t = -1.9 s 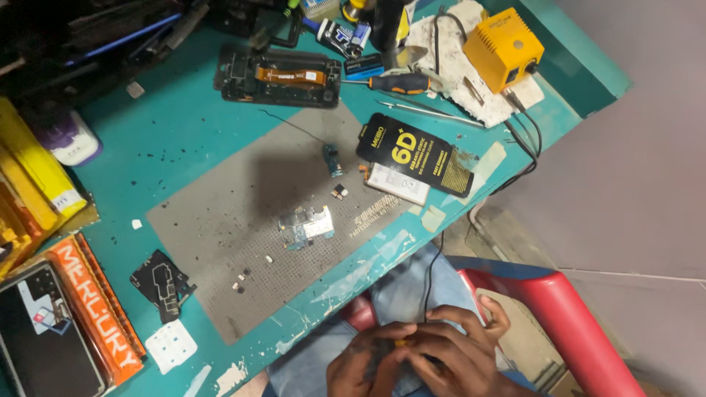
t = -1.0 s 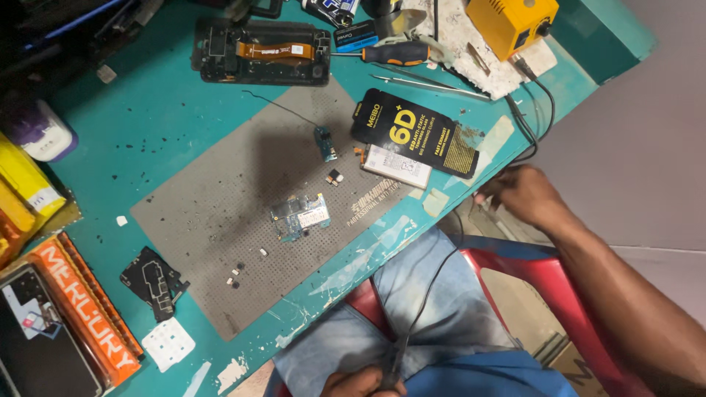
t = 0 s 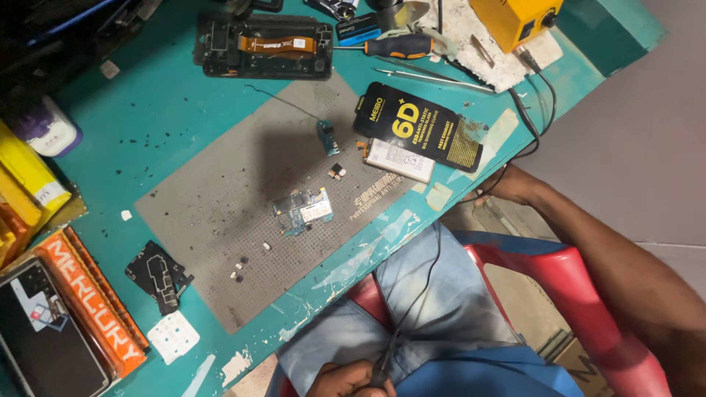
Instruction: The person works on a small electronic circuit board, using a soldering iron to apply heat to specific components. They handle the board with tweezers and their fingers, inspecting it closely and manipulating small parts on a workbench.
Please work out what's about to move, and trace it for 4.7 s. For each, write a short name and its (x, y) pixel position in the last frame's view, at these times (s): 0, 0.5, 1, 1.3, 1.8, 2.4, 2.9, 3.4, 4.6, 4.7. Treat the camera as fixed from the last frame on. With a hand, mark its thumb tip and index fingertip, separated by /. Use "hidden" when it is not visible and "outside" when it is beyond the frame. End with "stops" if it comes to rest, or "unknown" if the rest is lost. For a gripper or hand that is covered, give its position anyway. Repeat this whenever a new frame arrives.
soldering iron with yellow and black handle: (382, 372) (379, 372) (379, 374) (382, 371) (383, 374) (366, 378) (325, 343) (333, 336) (338, 336) (337, 332)
thin metal blade tool: (482, 51) (482, 51) (482, 51) (482, 51) (482, 51) (482, 51) (482, 51) (467, 51) (337, 283) (338, 283)
black power cord: (469, 201) (471, 212) (474, 219) (472, 216) (472, 218) (478, 215) (472, 200) stops
left hand: (379, 389)/(377, 396) (381, 390)/(382, 394) (382, 394)/(385, 394) (384, 395)/(385, 395) outside outside/(370, 392) (341, 357)/(345, 340) (346, 348)/(350, 333) (348, 347)/(352, 346) (350, 344)/(349, 344)
right hand: (464, 180)/(458, 175) (466, 169)/(462, 168) (465, 165)/(459, 164) (475, 153)/(472, 147) (479, 154)/(478, 144) (520, 169)/(517, 158) (500, 94)/(504, 84) (470, 70)/(481, 59) (330, 290)/(322, 281) (333, 291)/(324, 283)

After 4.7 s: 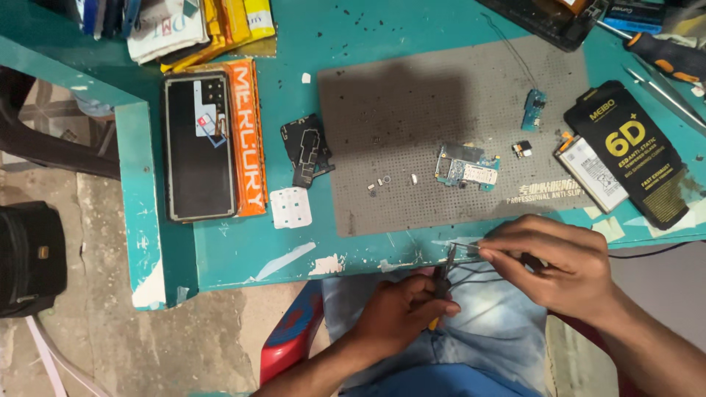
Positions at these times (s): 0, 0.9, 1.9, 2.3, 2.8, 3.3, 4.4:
left hand: (450, 307)/(444, 305) (458, 313)/(437, 298) (442, 295)/(447, 294) (433, 292)/(448, 285) (437, 291)/(449, 283) (436, 291)/(450, 277) (447, 304)/(463, 309)

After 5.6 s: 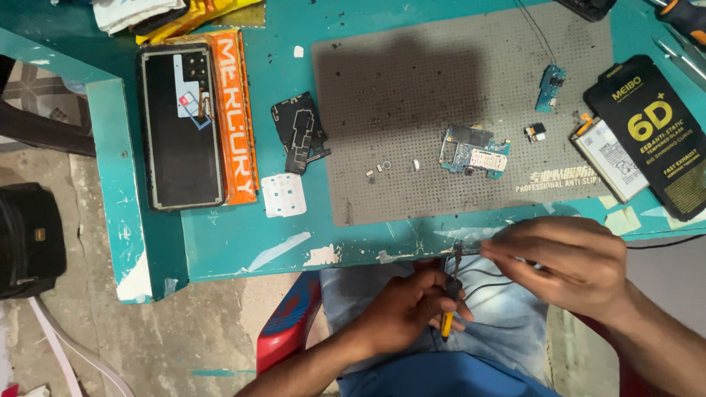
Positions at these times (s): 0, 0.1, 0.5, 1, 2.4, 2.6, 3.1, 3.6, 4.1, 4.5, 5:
thin metal blade tool: (479, 250) (483, 232) (479, 252) (483, 246) (487, 249) (490, 232) (491, 233) (487, 242) (481, 250) (488, 230) (491, 224)
left hand: (448, 300)/(455, 298) (451, 302)/(453, 298) (458, 308)/(448, 295) (462, 312)/(441, 292) (461, 314)/(435, 286) (463, 314)/(436, 289) (461, 313)/(435, 290) (450, 298)/(448, 287) (441, 292)/(461, 286) (443, 290)/(462, 286) (442, 293)/(457, 292)
right hand: (490, 252)/(492, 241) (492, 245)/(491, 233) (489, 252)/(491, 241) (496, 246)/(499, 235) (497, 249)/(498, 237) (501, 241)/(501, 227) (498, 249)/(500, 237) (496, 249)/(496, 234) (497, 254)/(492, 240) (500, 237)/(499, 221) (498, 237)/(499, 220)

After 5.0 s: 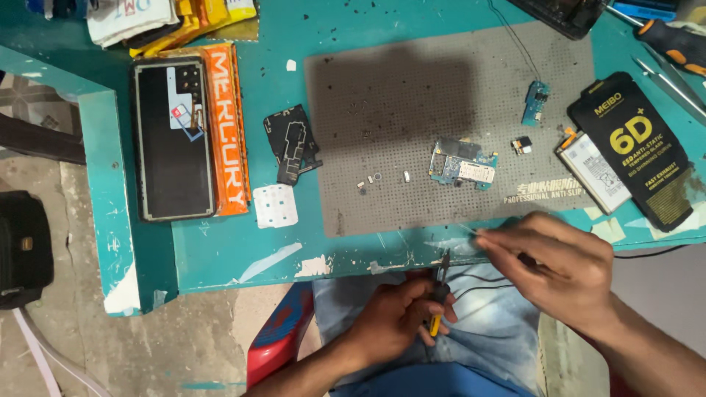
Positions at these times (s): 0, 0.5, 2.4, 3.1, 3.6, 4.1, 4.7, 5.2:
thin metal blade tool: (480, 235) (473, 246) (466, 227) (468, 239) (472, 256) (470, 241) (465, 244) (473, 243)
right hand: (486, 247)/(487, 231) (484, 256)/(481, 242) (482, 231)/(480, 224) (472, 218)/(468, 209) (487, 264)/(486, 243) (479, 247)/(474, 231) (477, 245)/(473, 233) (483, 246)/(478, 232)

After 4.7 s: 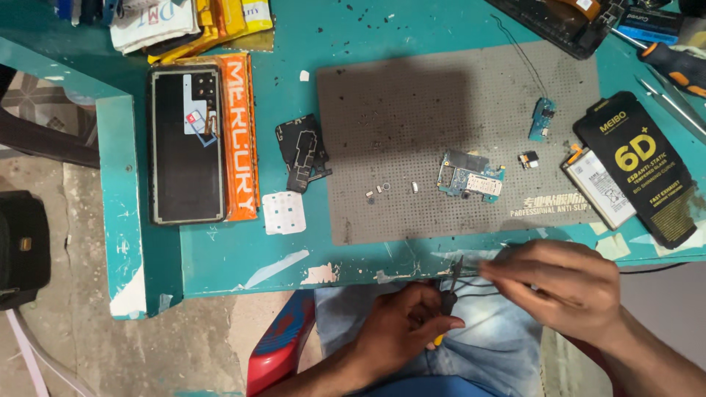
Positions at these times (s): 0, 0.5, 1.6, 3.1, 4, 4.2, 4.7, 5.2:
thin metal blade tool: (481, 268) (490, 267) (491, 255) (482, 265) (482, 265) (480, 273) (477, 273) (477, 268)
left hand: (457, 324)/(438, 315) (461, 324)/(433, 308) (435, 308)/(441, 294) (434, 307)/(450, 303) (429, 307)/(451, 302) (430, 307)/(451, 302) (437, 309)/(456, 308) (442, 315)/(459, 319)

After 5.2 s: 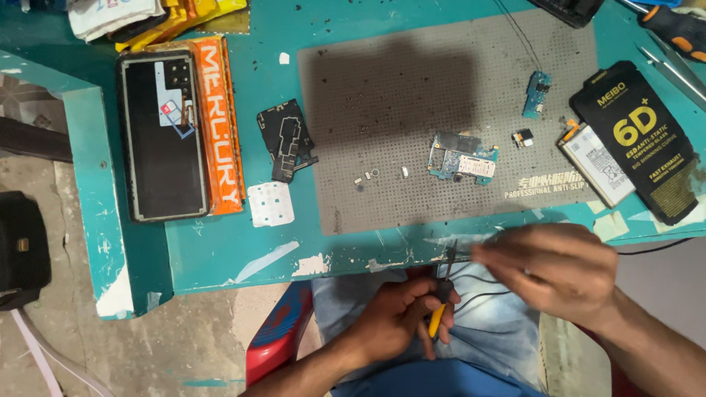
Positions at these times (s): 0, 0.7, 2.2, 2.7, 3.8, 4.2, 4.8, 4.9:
thin metal blade tool: (472, 253) (482, 234) (483, 254) (483, 255) (481, 257) (485, 234) (479, 239) (481, 253)
left hand: (438, 300)/(456, 303) (438, 299)/(455, 302) (454, 309)/(435, 289) (446, 301)/(444, 290) (437, 294)/(451, 294) (436, 297)/(457, 297) (439, 300)/(460, 303) (438, 299)/(460, 303)
right hand: (483, 256)/(482, 243) (492, 241)/(492, 224) (496, 261)/(495, 244) (496, 256)/(497, 244) (491, 259)/(490, 248) (501, 249)/(496, 235) (501, 254)/(491, 236) (497, 258)/(490, 242)

